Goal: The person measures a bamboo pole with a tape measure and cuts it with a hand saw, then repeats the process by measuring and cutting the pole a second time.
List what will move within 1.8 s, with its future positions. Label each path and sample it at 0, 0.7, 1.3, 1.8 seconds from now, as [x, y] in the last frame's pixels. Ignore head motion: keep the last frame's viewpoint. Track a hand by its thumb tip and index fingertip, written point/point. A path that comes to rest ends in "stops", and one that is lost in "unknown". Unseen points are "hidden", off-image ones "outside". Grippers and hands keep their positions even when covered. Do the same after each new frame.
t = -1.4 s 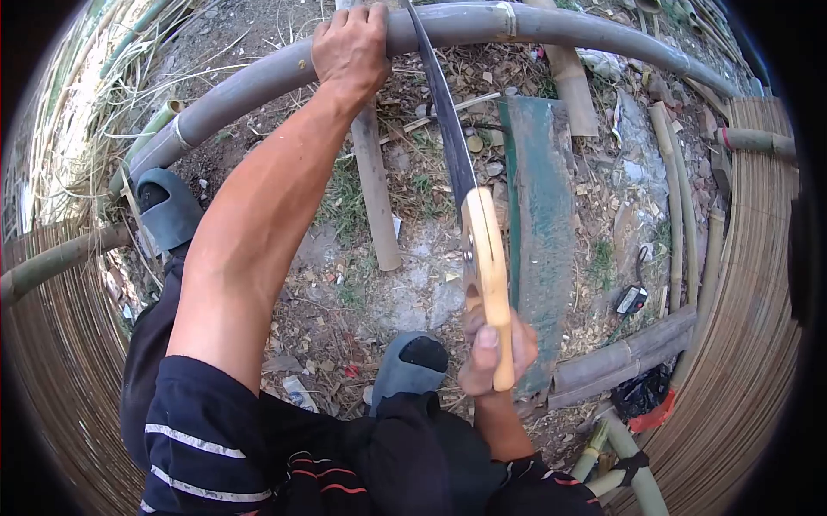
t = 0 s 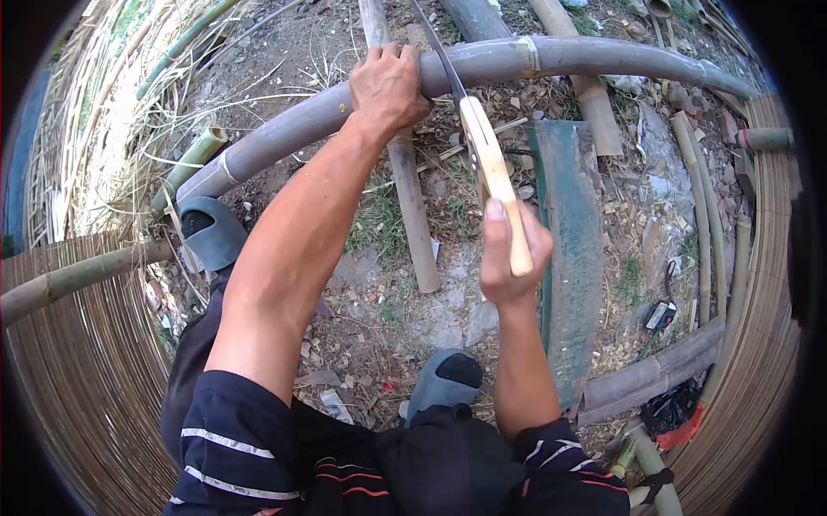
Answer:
hand saw with wooden handle: [476, 129] [505, 255] [497, 206] [487, 167]
right hand: [489, 204]/[491, 223] [513, 370]/[506, 363] [506, 309]/[500, 311] [494, 251]/[496, 264]

